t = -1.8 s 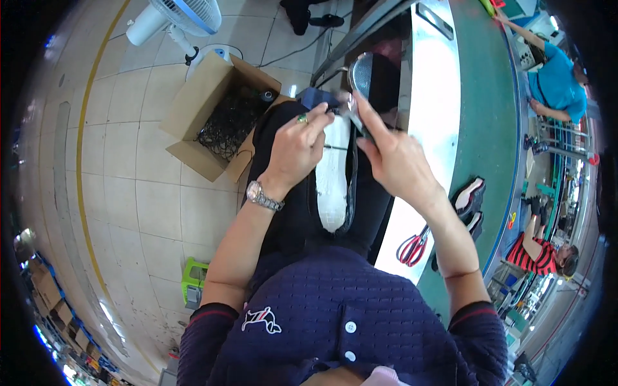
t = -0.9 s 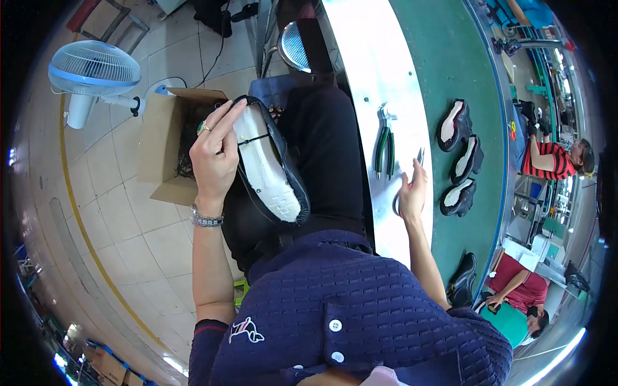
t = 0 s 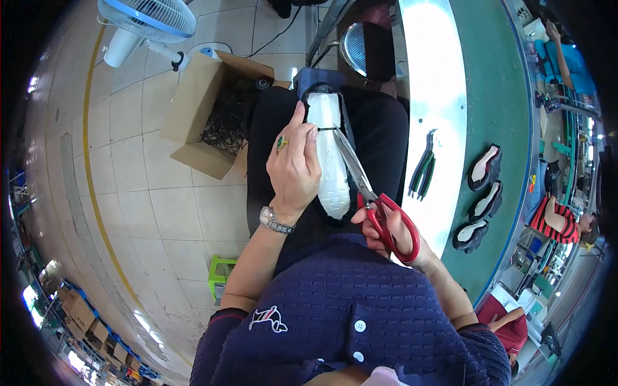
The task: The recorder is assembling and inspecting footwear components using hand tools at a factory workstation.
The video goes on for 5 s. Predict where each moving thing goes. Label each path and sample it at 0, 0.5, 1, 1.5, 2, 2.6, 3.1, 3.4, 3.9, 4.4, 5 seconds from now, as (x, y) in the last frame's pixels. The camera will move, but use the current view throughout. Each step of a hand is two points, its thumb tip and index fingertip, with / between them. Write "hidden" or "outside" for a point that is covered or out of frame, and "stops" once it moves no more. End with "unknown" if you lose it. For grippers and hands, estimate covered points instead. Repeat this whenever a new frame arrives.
black ankle boot with white insole: (330, 154) (329, 152) (329, 152) (377, 117) (365, 95) (374, 112) (372, 106) stops
green-handled lasting pliers: (425, 165) (425, 165) (425, 165) (431, 158) (447, 145) (424, 138) (425, 111) (429, 105) (430, 107) (415, 101) (396, 95)
red-handled scissors: (373, 200) (361, 198) (432, 190) (435, 194) stops
thin black band: (326, 128) (327, 144) hidden hidden hidden hidden hidden hidden hidden hidden hidden
left hand: (311, 129)/(309, 126) (311, 140)/(313, 135) (211, 119)/(191, 101) (389, 119)/(388, 92) (387, 67)/(366, 64) (367, 135)/(382, 95) (371, 126)/(383, 94) (371, 126)/(382, 93) (373, 125)/(380, 95) (376, 126)/(382, 98) (350, 120)/(356, 94)
right hand: (388, 213)/(357, 219) (351, 206)/(347, 223) (419, 200)/(433, 201) (415, 165)/(433, 160) (430, 152)/(432, 126) (406, 150)/(414, 117) (411, 120)/(419, 82) (414, 116)/(424, 73) (411, 117)/(421, 72) (401, 123)/(406, 76) (388, 129)/(384, 72)

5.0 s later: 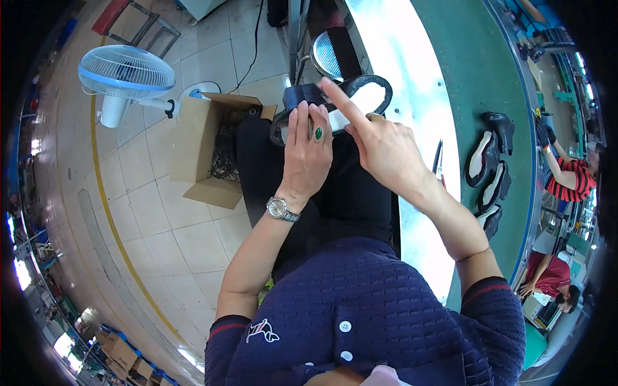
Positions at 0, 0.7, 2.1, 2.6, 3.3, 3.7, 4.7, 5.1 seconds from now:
black ankle boot with white insole: (336, 113) (336, 108) (302, 168) (308, 164) (310, 167) (312, 163) (309, 164) (315, 164)
green-handled lasting pliers: (340, 106) (322, 117) (308, 180) (310, 184) (274, 142) (286, 154) (281, 193) (291, 236)
left hand: (322, 136)/(320, 111) (307, 145)/(298, 110) (276, 185)/(274, 176) (277, 171)/(287, 147) (294, 159)/(289, 134) (299, 168)/(291, 140) (310, 199)/(288, 161) (325, 215)/(325, 190)
right hand: (357, 136)/(331, 85) (337, 142)/(317, 93) (336, 191)/(306, 157) (344, 193)/(304, 170) (309, 148)/(257, 129) (319, 160)/(272, 139) (332, 186)/(271, 187) (329, 223)/(269, 250)

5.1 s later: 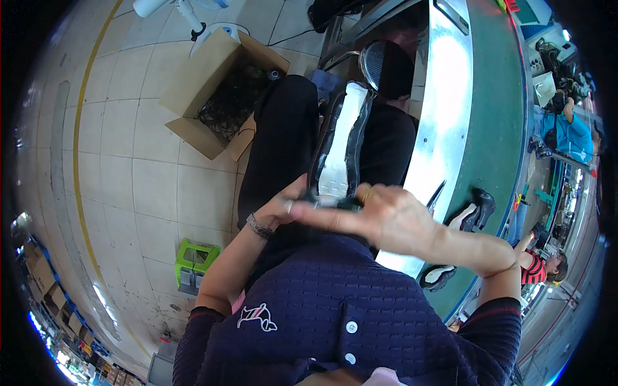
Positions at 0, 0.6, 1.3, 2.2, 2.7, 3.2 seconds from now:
black ankle boot with white insole: (341, 148) (341, 145) (366, 141) (416, 148) (496, 169) (503, 172)
green-handled lasting pliers: (326, 205) (322, 169) (416, 176) (431, 183) stops
left hand: (334, 200)/(336, 176) (335, 201)/(336, 166) (353, 201)/(342, 111) (391, 184)/(390, 143) (321, 131)/(317, 99) (426, 368)/(495, 315)
right hand: (355, 207)/(301, 212) (365, 185)/(315, 164) (408, 189)/(427, 160) (397, 205)/(414, 165) (481, 166)/(490, 178) (403, 187)/(429, 179)

